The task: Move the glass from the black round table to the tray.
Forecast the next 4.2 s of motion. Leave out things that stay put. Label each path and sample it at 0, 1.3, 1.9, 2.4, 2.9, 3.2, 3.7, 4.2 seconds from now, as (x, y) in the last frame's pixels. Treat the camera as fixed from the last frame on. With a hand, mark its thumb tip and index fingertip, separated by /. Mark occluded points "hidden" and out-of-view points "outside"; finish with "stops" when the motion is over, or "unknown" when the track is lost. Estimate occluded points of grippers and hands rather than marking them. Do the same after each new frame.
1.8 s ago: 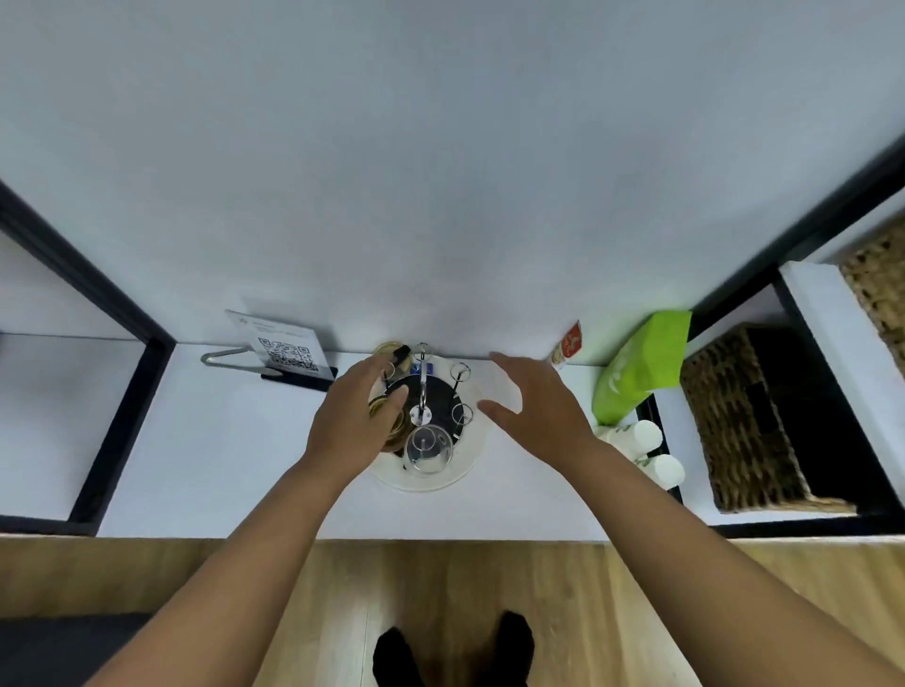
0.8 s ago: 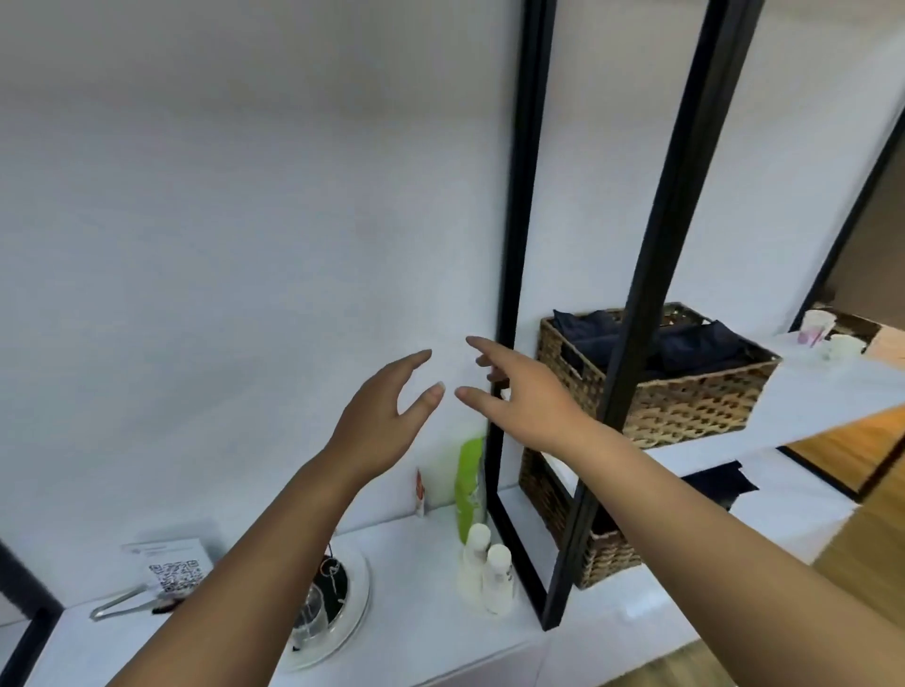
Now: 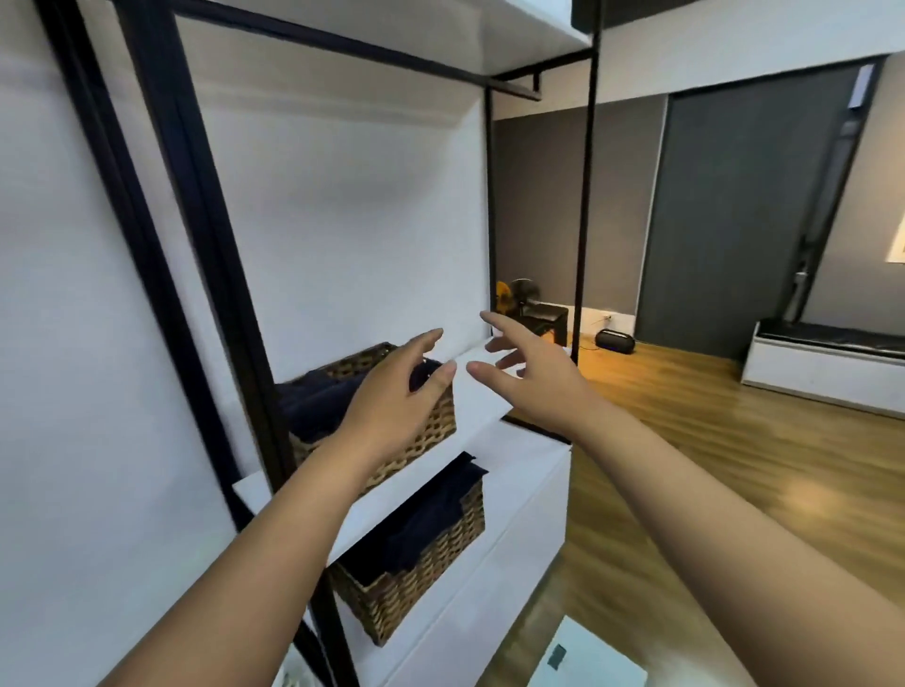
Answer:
left hand: (460, 359)/(450, 324) outside outside unknown
right hand: (476, 359)/(489, 308) outside outside unknown

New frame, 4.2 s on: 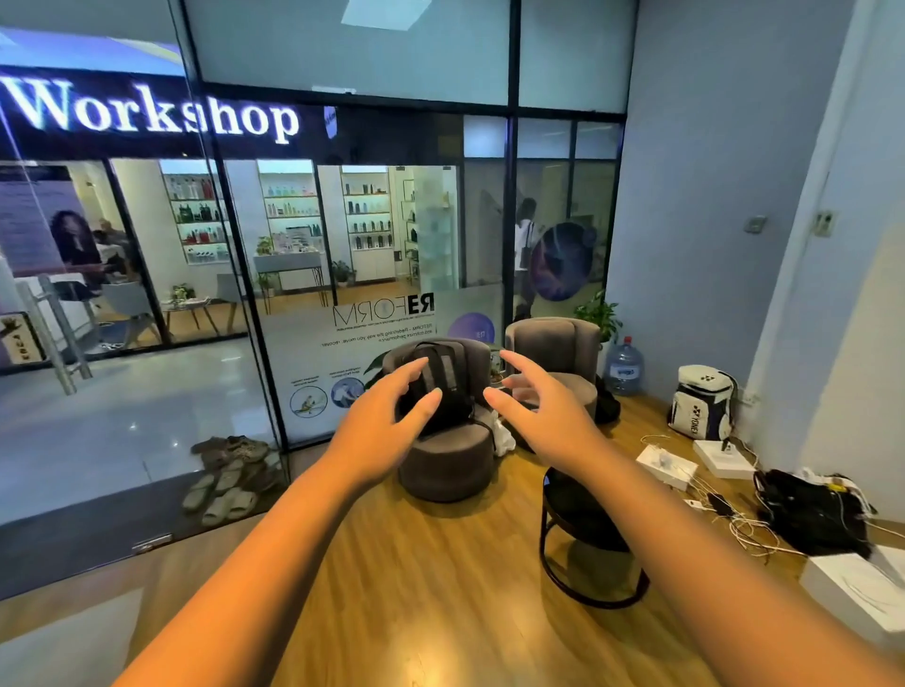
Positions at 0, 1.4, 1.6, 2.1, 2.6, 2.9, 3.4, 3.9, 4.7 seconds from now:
left hand: (439, 387)/(429, 350) (474, 285)/(479, 272) (486, 284)/(492, 273) (554, 282)/(561, 271) (598, 308)/(609, 288) (606, 328)/(624, 309) (620, 355)/(642, 346) (615, 417)/(641, 402) (622, 475)/(642, 458)
right hand: (490, 383)/(505, 345) (502, 291)/(517, 279) (521, 288)/(538, 278) (570, 289)/(589, 281) (616, 314)/(642, 304) (625, 330)/(655, 325) (628, 364)/(658, 364) (622, 410)/(651, 421) (612, 461)/(644, 467)

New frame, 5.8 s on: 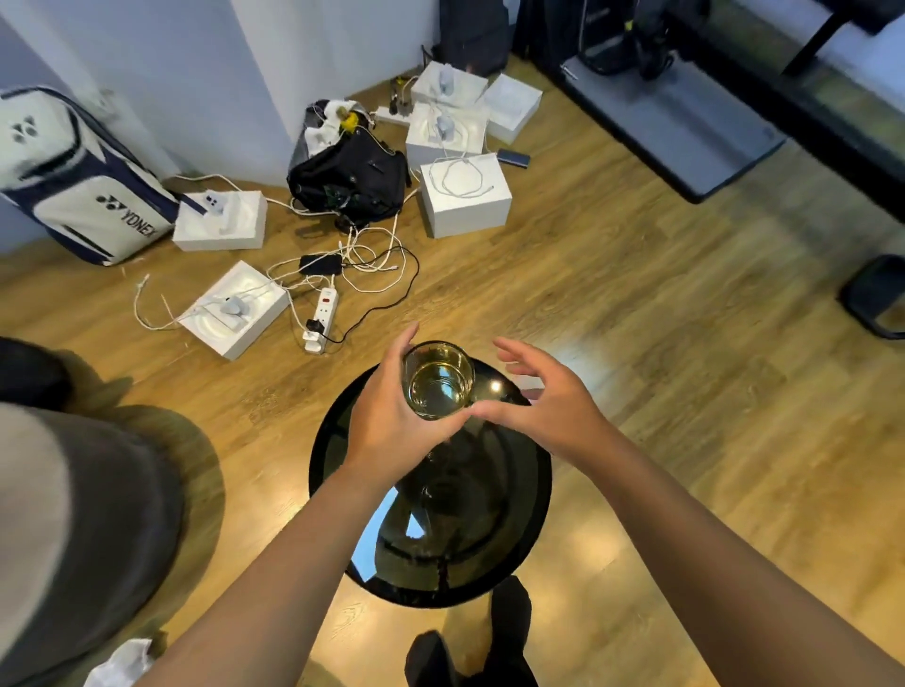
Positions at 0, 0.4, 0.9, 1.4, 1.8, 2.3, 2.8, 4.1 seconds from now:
amber drinking glass: (437, 380) (530, 310) outside hidden hidden hidden hidden hidden
left hand: (484, 414)/(419, 320) (625, 395)/(560, 190) unknown
right hand: (476, 410)/(494, 334) (619, 406)/(682, 180) unknown

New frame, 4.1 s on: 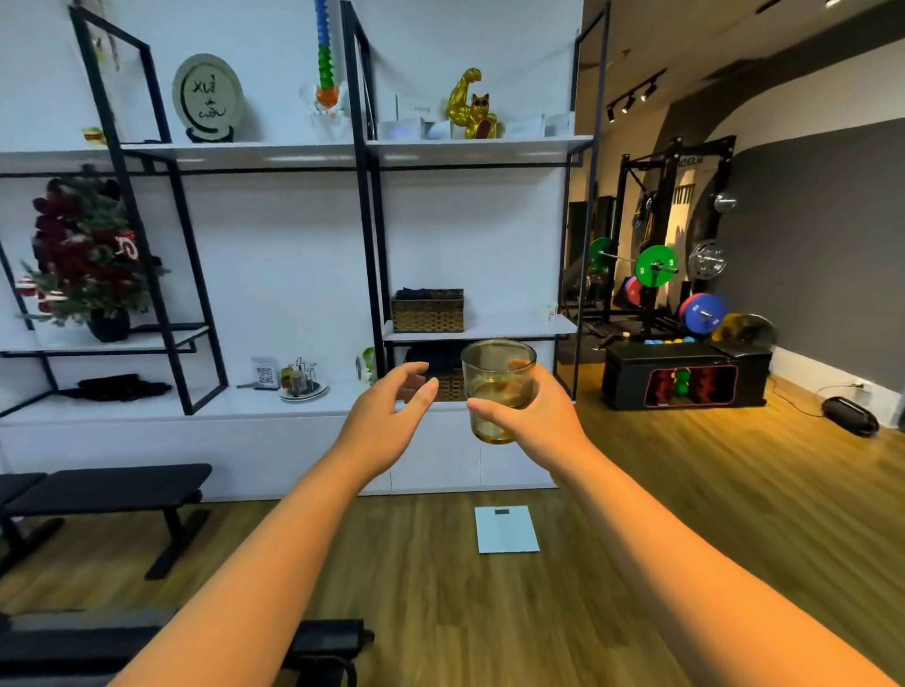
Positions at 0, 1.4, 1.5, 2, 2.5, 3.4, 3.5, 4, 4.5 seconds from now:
amber drinking glass: (499, 388) (436, 297) (430, 299) (378, 294) (346, 290) (299, 290) (295, 289) (291, 291) (303, 306)
left hand: (432, 381)/(430, 365) (411, 293)/(406, 289) (406, 294)/(400, 290) (359, 289)/(354, 286) (344, 280)/(333, 276) (307, 287)/(293, 278) (302, 287)/(290, 278) (292, 284)/(284, 280) (299, 306)/(292, 305)
right hand: (467, 401)/(499, 368) (426, 303)/(434, 294) (418, 303)/(426, 294) (368, 298)/(377, 291) (339, 294)/(345, 287) (294, 296)/(297, 290) (290, 294)/(293, 289) (298, 291)/(302, 299) (307, 303)/(309, 306)

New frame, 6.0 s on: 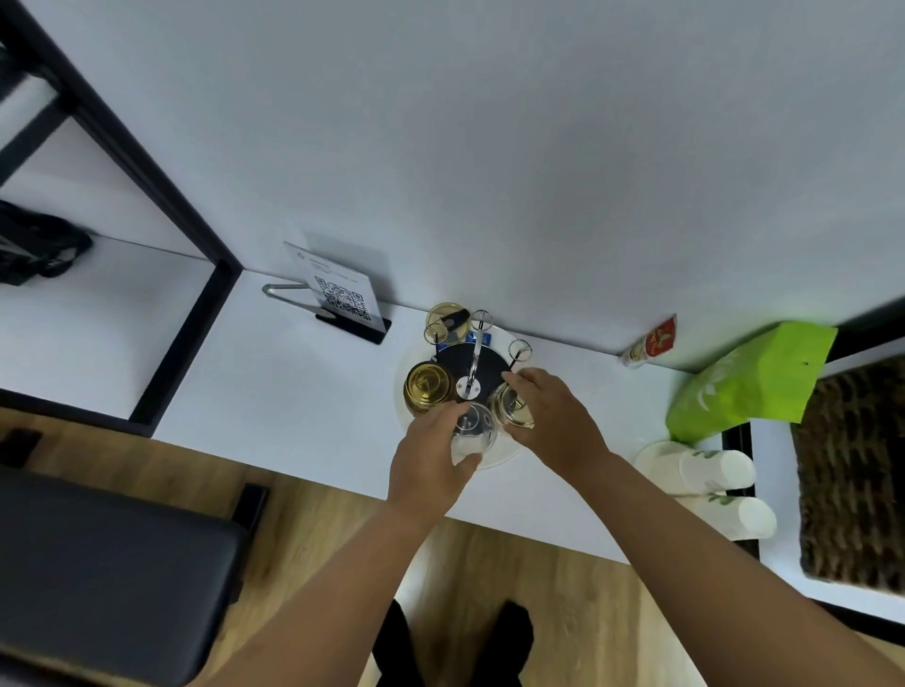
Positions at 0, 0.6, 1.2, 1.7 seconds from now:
left hand: (480, 456)/(467, 408) (456, 433)/(428, 389) (448, 420)/(427, 372) (454, 423)/(432, 378)
right hand: (509, 425)/(510, 374) (505, 424)/(504, 378) (495, 431)/(498, 380) (478, 457)/(489, 383)

